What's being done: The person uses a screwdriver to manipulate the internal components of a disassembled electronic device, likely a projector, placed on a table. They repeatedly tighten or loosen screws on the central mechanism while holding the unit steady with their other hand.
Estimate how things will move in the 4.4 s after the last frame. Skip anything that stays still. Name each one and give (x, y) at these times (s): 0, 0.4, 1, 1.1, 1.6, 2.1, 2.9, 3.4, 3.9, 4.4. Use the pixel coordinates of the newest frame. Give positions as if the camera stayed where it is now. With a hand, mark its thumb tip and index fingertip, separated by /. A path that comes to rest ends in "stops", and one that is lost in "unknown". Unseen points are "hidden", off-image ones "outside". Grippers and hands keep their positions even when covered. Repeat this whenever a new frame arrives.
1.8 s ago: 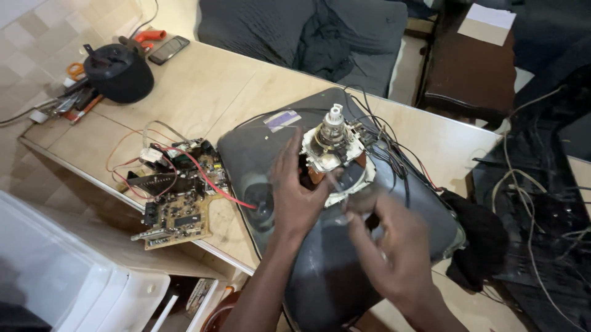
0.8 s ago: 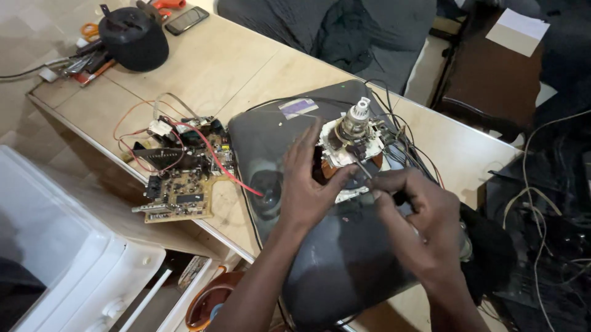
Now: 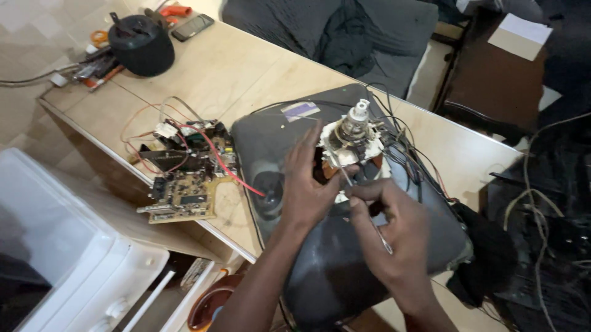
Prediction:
thin metal needle-like tool: (365, 209) (364, 203) (364, 205) (378, 198) (371, 203) (377, 210) (382, 205) (378, 207) (377, 203) (384, 198)
right hand: (360, 204)/(357, 199) (360, 204)/(354, 196) (361, 204)/(358, 200) (361, 204)/(358, 198) (365, 205)/(361, 198) (363, 205)/(359, 199) (375, 200)/(370, 194) (374, 198)/(369, 193) (368, 202)/(362, 197) (367, 206)/(364, 201)

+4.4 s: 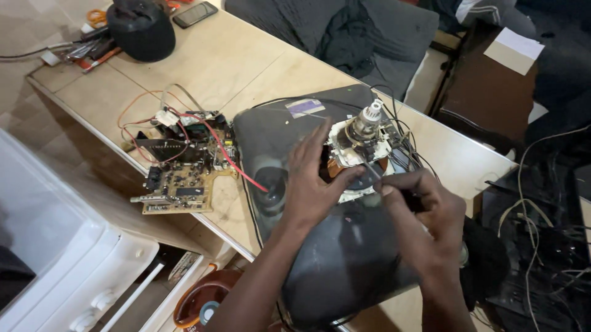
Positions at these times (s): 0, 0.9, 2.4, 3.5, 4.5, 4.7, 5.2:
thin metal needle-like tool: (395, 196) (404, 195) (410, 202) (410, 190) (400, 151) (399, 137) (401, 141)
right hand: (378, 203)/(375, 197) (390, 203)/(383, 199) (397, 196)/(392, 190) (400, 191)/(389, 186) (370, 140)/(367, 160) (376, 127)/(370, 147) (380, 132)/(373, 149)

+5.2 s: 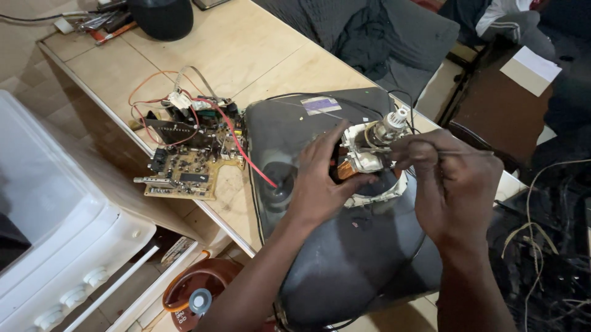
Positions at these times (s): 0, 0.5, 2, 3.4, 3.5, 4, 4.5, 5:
thin metal needle-like tool: (428, 152) (421, 168) (395, 214) (386, 215) stops
right hand: (409, 140)/(396, 157) (407, 153)/(394, 162) (383, 202)/(382, 185) (374, 202)/(374, 190) stops

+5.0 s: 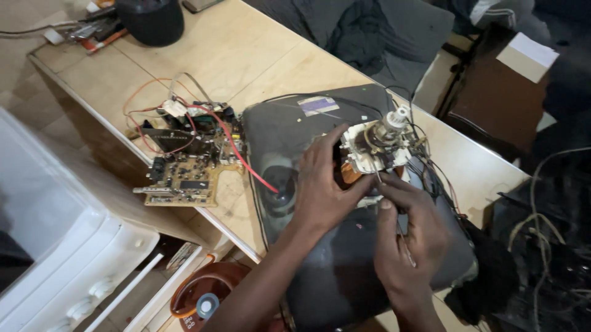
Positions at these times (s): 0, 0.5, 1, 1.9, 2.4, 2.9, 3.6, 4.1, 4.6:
thin metal needle-like tool: (395, 219) (389, 211) (420, 210) (468, 203) (465, 202) (451, 199) (461, 212) (450, 206) (444, 223)
gray CRT picture tube with yoke: (356, 202) (353, 202) (354, 200) (376, 197) (378, 199) (385, 189) (398, 189) (389, 195) (390, 194)
left hand: (372, 176)/(343, 125) (371, 178)/(342, 125) (375, 177)/(343, 123) (387, 179)/(369, 141) (412, 172)/(376, 110) (393, 171)/(385, 110) (399, 170)/(389, 116) (392, 138)/(389, 115) (395, 137)/(392, 116)
right hand: (383, 203)/(382, 189) (379, 205)/(376, 192) (411, 201)/(403, 194) (463, 188)/(444, 183) (454, 191)/(436, 185) (447, 201)/(429, 190) (452, 204)/(434, 198) (441, 212)/(422, 199) (430, 222)/(418, 205)

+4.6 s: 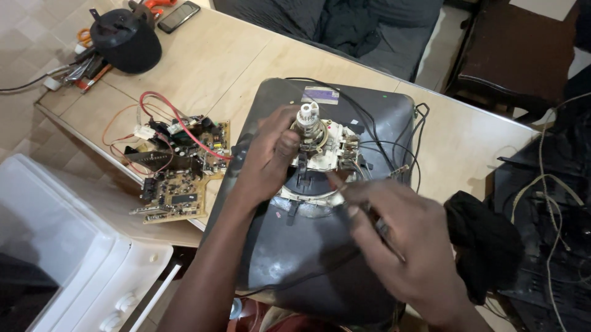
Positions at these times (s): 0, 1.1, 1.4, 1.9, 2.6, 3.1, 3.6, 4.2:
thin metal needle-like tool: (367, 216) (356, 224) (370, 217) (378, 197) (348, 236) (339, 218) (338, 216) (339, 213)
gray CRT picture tube with yoke: (317, 192) (304, 192) (305, 188) (311, 182) (310, 185) (311, 186) (309, 187) (306, 188)
right hand: (349, 218)/(341, 200) (345, 230)/(342, 204) (363, 230)/(353, 211) (371, 212)/(365, 203) (337, 236)/(334, 218) (331, 229)/(327, 206) (330, 229)/(336, 228) (329, 223)/(332, 214)

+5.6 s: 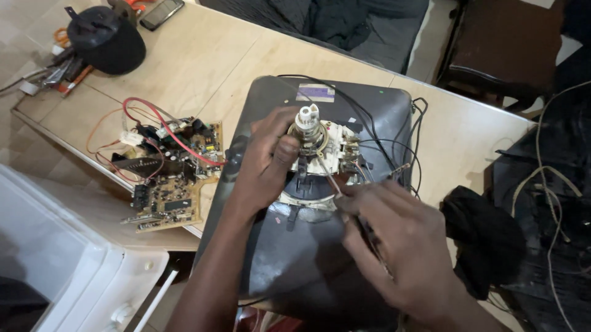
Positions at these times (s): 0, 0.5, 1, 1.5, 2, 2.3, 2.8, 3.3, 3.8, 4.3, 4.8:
thin metal needle-like tool: (356, 219) (386, 199) (363, 217) (371, 231) (364, 233) (343, 236) (336, 223) (347, 237) (340, 244) (315, 226) (326, 231)
gray CRT picture tube with yoke: (309, 194) (315, 196) (313, 196) (313, 197) (310, 198) (310, 197) (308, 196) (309, 197) (300, 201) (292, 185) (299, 182)
left hand: (297, 142)/(315, 115) (295, 145)/(315, 116) (294, 143)/(314, 114) (295, 145)/(313, 115) (291, 144)/(312, 115) (293, 144)/(313, 114) (293, 146)/(313, 117) (293, 144)/(313, 118) (285, 146)/(311, 118) (294, 143)/(311, 115) (293, 140)/(314, 113)
right hand: (347, 231)/(342, 215) (372, 209)/(364, 211) (353, 229)/(347, 212) (356, 238)/(349, 223) (355, 232)/(346, 215) (327, 236)/(329, 219) (325, 221)/(331, 214) (329, 232)/(333, 221) (327, 246)/(329, 233) (309, 224)/(314, 217) (310, 225)/(315, 216)

